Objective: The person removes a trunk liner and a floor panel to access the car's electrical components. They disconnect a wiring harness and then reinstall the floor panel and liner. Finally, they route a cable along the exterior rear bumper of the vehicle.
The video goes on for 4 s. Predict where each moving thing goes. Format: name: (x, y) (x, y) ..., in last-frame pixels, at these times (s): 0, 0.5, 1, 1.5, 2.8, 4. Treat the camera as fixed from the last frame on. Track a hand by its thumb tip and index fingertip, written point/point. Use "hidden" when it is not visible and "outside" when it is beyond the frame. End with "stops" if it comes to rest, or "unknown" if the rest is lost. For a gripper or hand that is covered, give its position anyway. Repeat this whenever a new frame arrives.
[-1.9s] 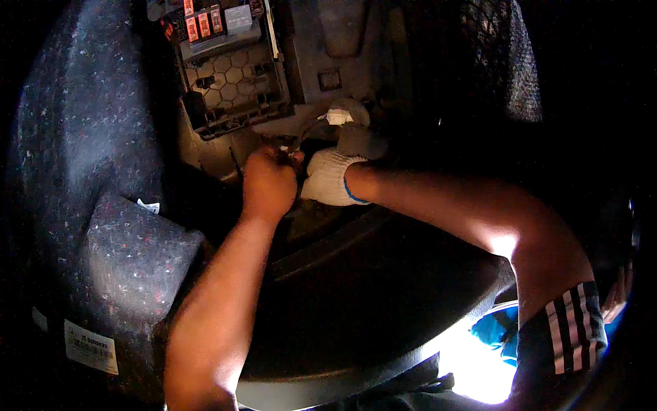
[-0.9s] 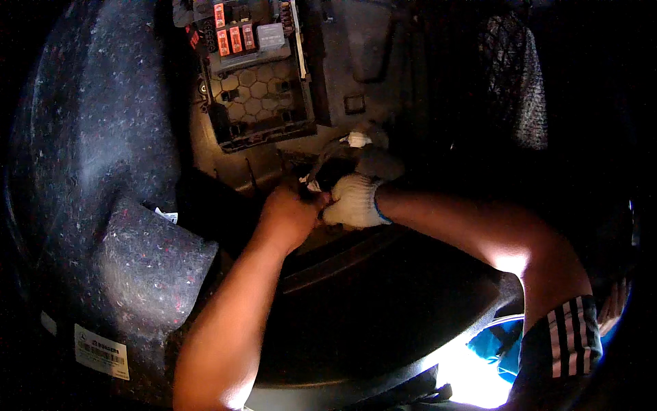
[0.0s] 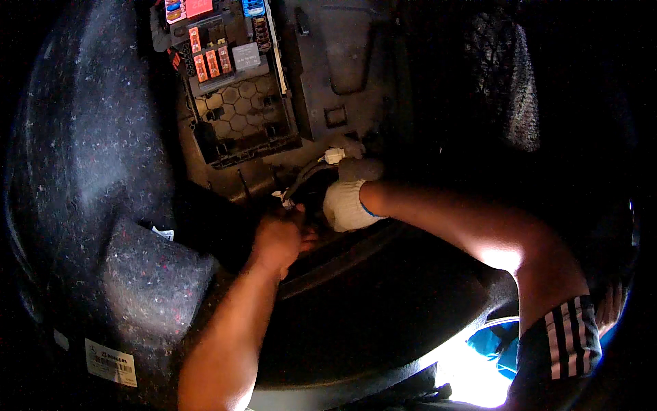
wiring harness with white connectors: (305, 174) (300, 166) (304, 166) (314, 162) (316, 162) (329, 175)
left hand: (302, 205)/(306, 213) (319, 201)/(307, 212) (318, 196)/(310, 203) (319, 188)/(307, 198) (321, 186)/(314, 186) (329, 214)/(316, 214)
right hand: (349, 221)/(347, 216) (325, 236)/(339, 236) (335, 233)/(341, 229) (329, 235)/(337, 226) (333, 230)/(327, 224) (315, 240)/(310, 220)

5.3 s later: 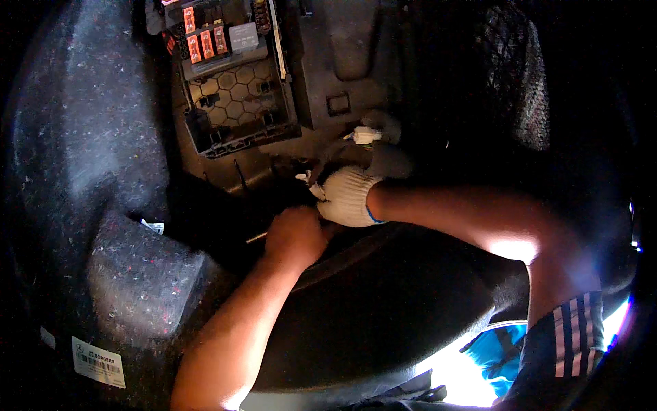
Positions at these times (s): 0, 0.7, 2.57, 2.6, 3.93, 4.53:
wiring harness with white connectors: (323, 161) (350, 171) (311, 166) (310, 167) (331, 272) (331, 272)
black trunk liner with speckled grey felt backing: (97, 190) (97, 190) (97, 190) (97, 190) (97, 190) (52, 122)
left hand: (332, 227)/(315, 226) (335, 239)/(316, 238) (293, 187)/(286, 180) (294, 180)/(290, 174) unknown
right hand: (323, 208)/(331, 203) (328, 223)/(345, 217) (349, 193)/(348, 183) (352, 193)/(351, 184) (389, 133)/(387, 111) (271, 300)/(283, 266)

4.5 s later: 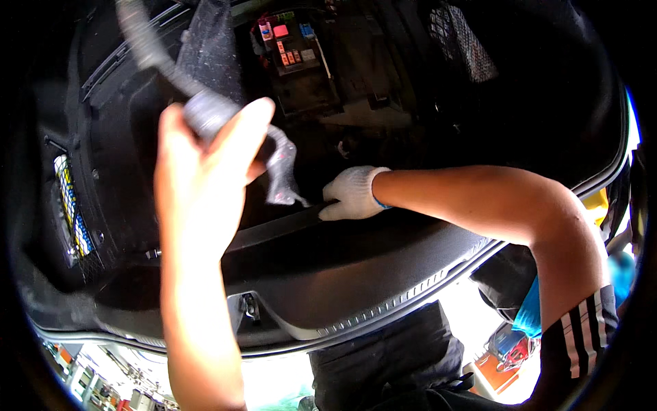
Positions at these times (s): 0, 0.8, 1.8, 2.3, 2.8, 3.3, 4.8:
black trunk liner with speckled grey felt backing: (200, 77) (293, 50) (319, 65) (330, 64) (330, 81) (336, 75) (311, 81)
left hand: (261, 107)/(232, 111) (336, 144)/(320, 148) (345, 188)/(323, 194) (334, 200)/(333, 198) (382, 183)/(359, 189) (391, 184)/(366, 182) (367, 35)/(364, 18)
right hand: (327, 217)/(339, 204) (324, 190)/(342, 169) (396, 119)/(410, 101) (410, 132)/(424, 124) (418, 138)/(433, 133) (422, 128)/(442, 136) (379, 63)/(385, 79)

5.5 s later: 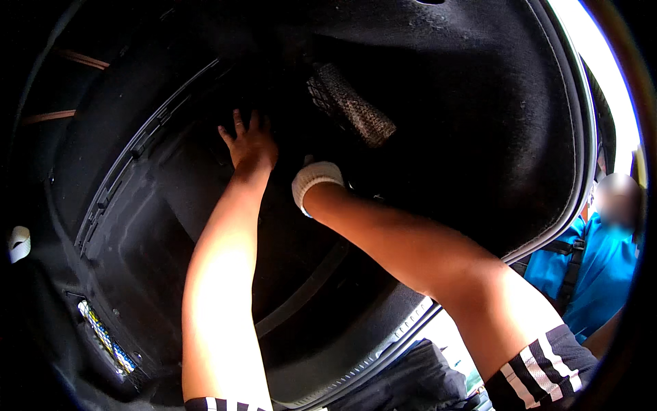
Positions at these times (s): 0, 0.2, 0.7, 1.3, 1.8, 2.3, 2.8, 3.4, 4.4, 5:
black trunk liner with speckled grey felt backing: (238, 190) (240, 192) (238, 192) (245, 205) (257, 220) (277, 224) (279, 227) (281, 227) (279, 226) (271, 237)
left hand: (261, 140)/(263, 115) (267, 146)/(269, 122) (270, 141)/(269, 121) (260, 140)/(253, 118) (341, 244)/(335, 218) (356, 252)/(347, 234) (357, 248)/(353, 233) (352, 253)/(354, 242) (350, 259)/(356, 248) (310, 247)/(304, 232)
right hand: (310, 193)/(311, 181) (312, 193)/(314, 192) (294, 133)/(292, 119) (276, 133)/(266, 112) (297, 162)/(292, 149) (342, 199)/(341, 185) (364, 221)/(350, 199) (368, 239)/(369, 219) (364, 226)/(367, 219) (343, 223)/(344, 214)

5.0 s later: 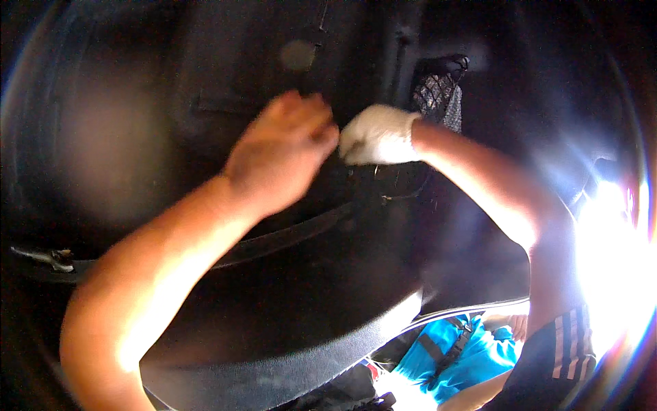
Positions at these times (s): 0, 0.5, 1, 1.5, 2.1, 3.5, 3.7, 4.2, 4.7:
black trunk liner with speckled grey felt backing: (287, 87) (287, 87) (273, 87) (265, 85) (272, 66) stops
left hand: (306, 150)/(325, 126) (244, 33)/outside (211, 20)/(188, 3) (201, 217)/(167, 184) (263, 270)/(243, 265) (296, 269)/(278, 283) (287, 261)/(277, 281) (206, 247)/(193, 250) (134, 191)/(136, 165)
right hand: (351, 157)/(350, 150) (337, 91)/(359, 77) (306, 33)/(324, 10) (320, 47)/(326, 20) (323, 33)/(326, 1) (316, 24)/outside (319, 23)/outside (328, 28)/outside (340, 22)/outside

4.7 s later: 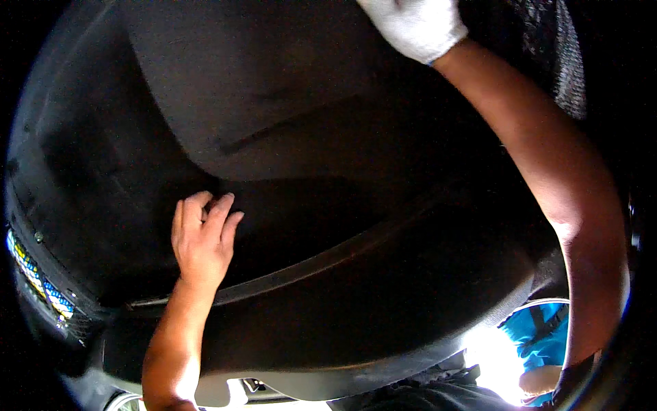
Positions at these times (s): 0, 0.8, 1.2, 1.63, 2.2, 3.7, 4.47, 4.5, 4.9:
left hand: (236, 215)/(227, 197) (406, 248)/(404, 241) (415, 260)/(414, 253) (418, 255)/(417, 249) (421, 248)/(411, 243) (426, 213)/(405, 205) (460, 270)/(436, 229) (468, 276)/(443, 231) (455, 261)/(435, 210)
right hand: outside outside outside outside outside (521, 246)/(538, 222) (506, 281)/(530, 271) (506, 280)/(530, 269) (488, 270)/(504, 250)

